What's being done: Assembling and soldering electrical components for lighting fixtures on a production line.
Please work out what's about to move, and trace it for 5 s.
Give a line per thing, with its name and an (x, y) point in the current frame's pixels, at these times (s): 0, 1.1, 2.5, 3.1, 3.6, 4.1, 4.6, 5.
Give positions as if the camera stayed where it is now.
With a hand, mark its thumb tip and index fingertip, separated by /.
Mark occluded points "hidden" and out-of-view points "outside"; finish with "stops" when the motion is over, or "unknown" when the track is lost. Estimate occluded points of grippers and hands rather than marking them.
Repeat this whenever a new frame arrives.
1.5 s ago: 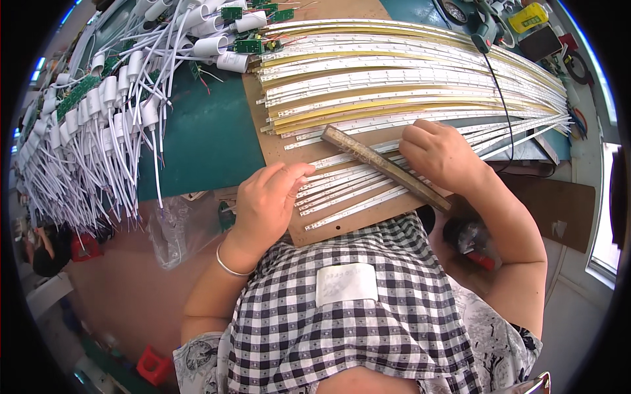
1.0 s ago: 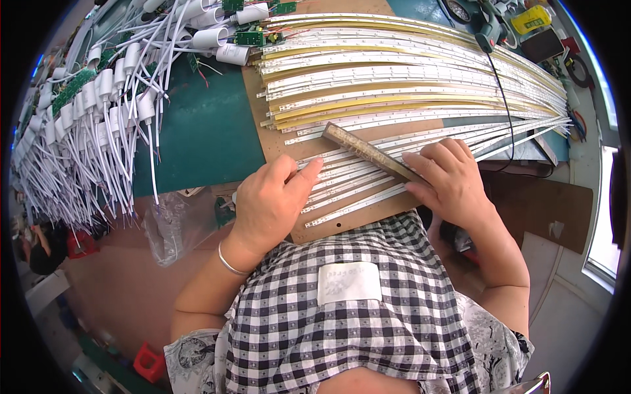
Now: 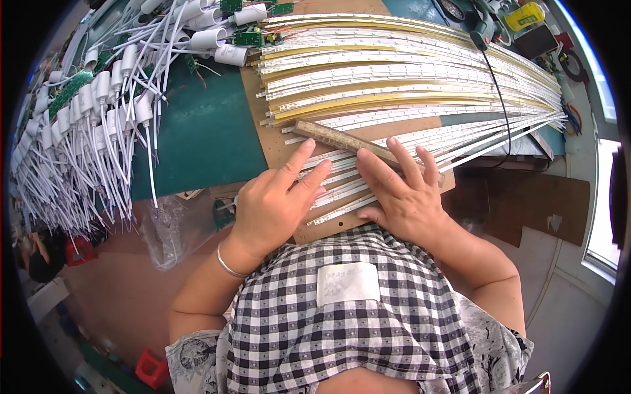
long brownish metal bar: (361, 148) (381, 132) (363, 148) stops
green soldering gun: (483, 29) (483, 29) (483, 29) (489, 33) (564, 49) (471, 216) (445, 260) (434, 260)
left hand: (315, 192)/(323, 168) (319, 177)/(321, 152) (298, 205)/(294, 149) (282, 204)/(275, 200) (303, 220)/(299, 217) (303, 232)/(306, 222) (302, 230)/(311, 223) (301, 230)/(312, 220)
right hand: (363, 212)/(366, 171) (345, 189)/(360, 136) (305, 228)/(309, 215) (487, 22)/(492, 40) (553, 42)/(554, 43) (448, 239)/(450, 218) (421, 274)/(414, 252) (413, 274)/(409, 259)

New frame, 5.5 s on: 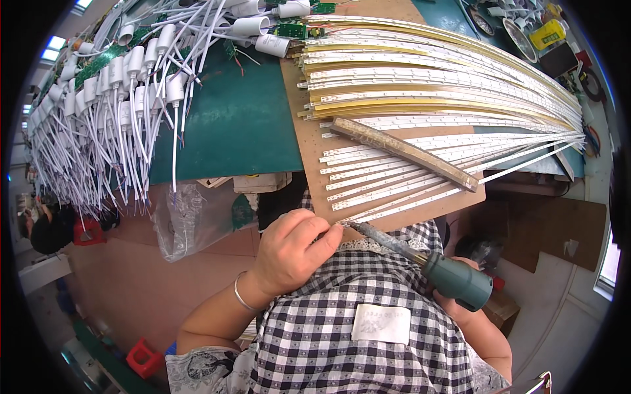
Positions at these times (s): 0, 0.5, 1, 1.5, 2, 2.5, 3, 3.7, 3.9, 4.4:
green soldering gun: (455, 279) (453, 276) (459, 278) (459, 279) (455, 186) (449, 193) (444, 192) (451, 282) (446, 280) (445, 281)
right hand: (430, 292)/(429, 275) (430, 291)/(429, 272) (434, 294)/(433, 278) (433, 293)/(432, 278) (436, 224)/(418, 179) (420, 228)/(409, 189) (418, 228)/(405, 182) (427, 295)/(426, 275) (424, 294)/(424, 274) (425, 294)/(434, 263)

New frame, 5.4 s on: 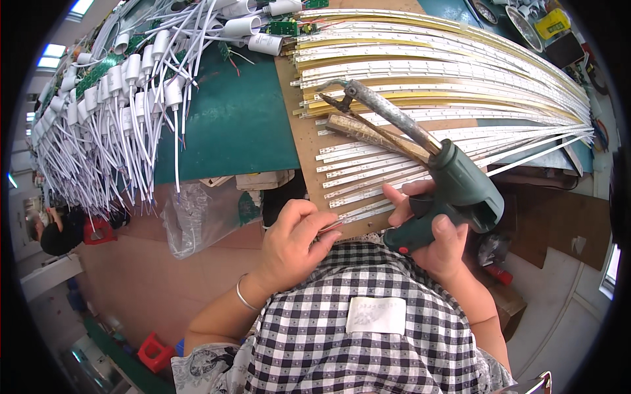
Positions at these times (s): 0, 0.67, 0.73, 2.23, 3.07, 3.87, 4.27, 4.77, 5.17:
green soldering gun: (460, 182) (450, 182) (451, 182) (459, 273) (485, 228) (491, 216) (492, 214) (490, 223) (492, 215)
white end cap with cable and green circuit board: hidden (317, 239) (319, 240) hidden hidden (303, 226) stops
white end cap with cable and green circuit board: hidden hidden hidden hidden hidden (234, 54) (220, 92) (246, 103) (270, 109)
left hand: (333, 232)/(333, 220) (327, 232)/(327, 229) (327, 232)/(328, 229) (328, 226)/(329, 225) (321, 207)/(310, 194) (186, 133)/(183, 130) (209, 120)/(204, 96) (255, 113)/(247, 90) (288, 114)/(270, 92)
right hand: (443, 219)/(415, 175) (426, 222)/(409, 177) (426, 222)/(409, 177) (433, 286)/(435, 266) (468, 254)/(451, 219) (472, 242)/(453, 209) stops

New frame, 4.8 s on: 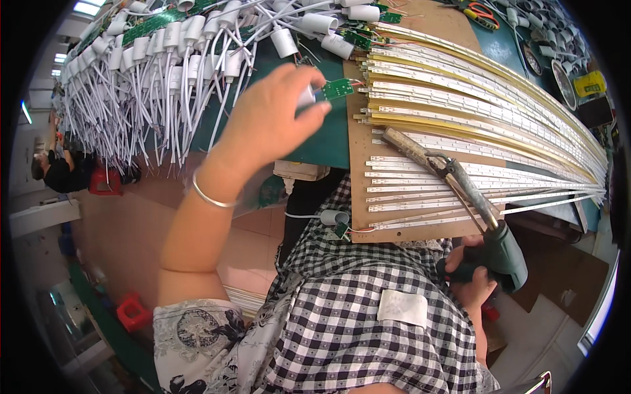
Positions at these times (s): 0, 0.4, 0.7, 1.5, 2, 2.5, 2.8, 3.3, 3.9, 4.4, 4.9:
green soldering gun: (501, 252) (504, 246) (499, 244) (429, 205) (451, 213) (481, 268) (455, 234) (453, 232) (478, 278) (451, 284) (449, 281)
white end cap with cable and green circuit board: (312, 95) (330, 105) (345, 189) hidden hidden (302, 201) (303, 194) (301, 189) stops
left hand: (318, 106)/(315, 82) (346, 114)/(333, 90) (343, 192)/(349, 184) (378, 242)/(380, 238) (359, 230)/(359, 227) (352, 230)/(362, 226) (348, 231)/(365, 224) (348, 227)/(365, 220) (352, 227)/(364, 219) stops
right hand: (481, 269)/(468, 235) (484, 267)/(470, 232) (482, 263)/(468, 230) (394, 244)/(399, 219) (409, 239)/(414, 225) (441, 282)/(449, 241) (420, 266)/(433, 195) (417, 259)/(427, 199) (441, 287)/(446, 256) (431, 292)/(430, 277) (431, 287)/(433, 272)

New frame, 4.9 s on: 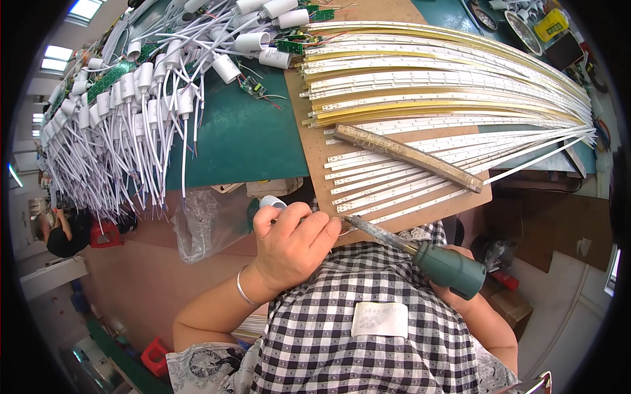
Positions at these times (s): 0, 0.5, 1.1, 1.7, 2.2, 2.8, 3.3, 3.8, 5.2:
green soldering gun: (446, 268) (463, 268) (458, 270) (456, 270) (445, 213) (423, 212) (425, 208) (463, 271) (436, 216)
right hand: (428, 277)/(427, 262) (437, 279)/(435, 261) (437, 279)/(436, 267) (433, 284)/(431, 265) (420, 255)/(406, 178) (399, 264)/(396, 166) (398, 252)/(395, 169) (436, 288)/(439, 254) (411, 255)/(400, 182)

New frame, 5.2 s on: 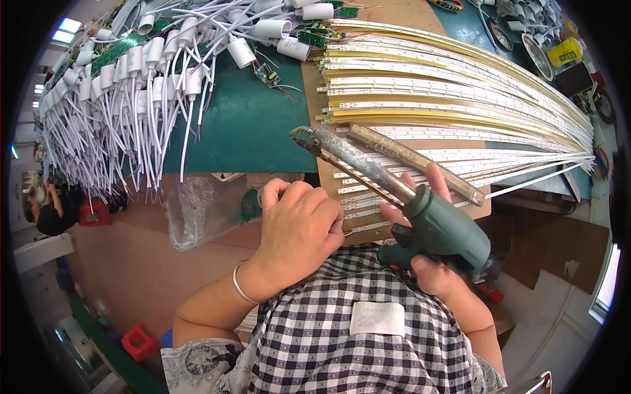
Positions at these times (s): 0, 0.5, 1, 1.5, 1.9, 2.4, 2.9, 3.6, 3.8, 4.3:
green soldering gun: (442, 225) (443, 222) (439, 217) (436, 215) (438, 215) (463, 281) (446, 275) (464, 217) (440, 203) (436, 202)
left hand: (331, 222)/(333, 220) (272, 225)/(269, 218) (328, 221)/(331, 217) (328, 224)/(331, 222) (329, 222)/(331, 222) (329, 221)/(329, 221) (328, 221)/(328, 221) (328, 221)/(328, 221) (329, 221)/(330, 221) (324, 228)/(328, 221)
right hand: (415, 260)/(409, 187) (416, 258)/(417, 177) (414, 253)/(412, 182) (402, 261)/(406, 189) (412, 252)/(415, 176) (436, 294)/(435, 267) (424, 292)/(422, 274) (442, 254)/(428, 189) (424, 242)/(411, 172) (420, 240)/(412, 168)

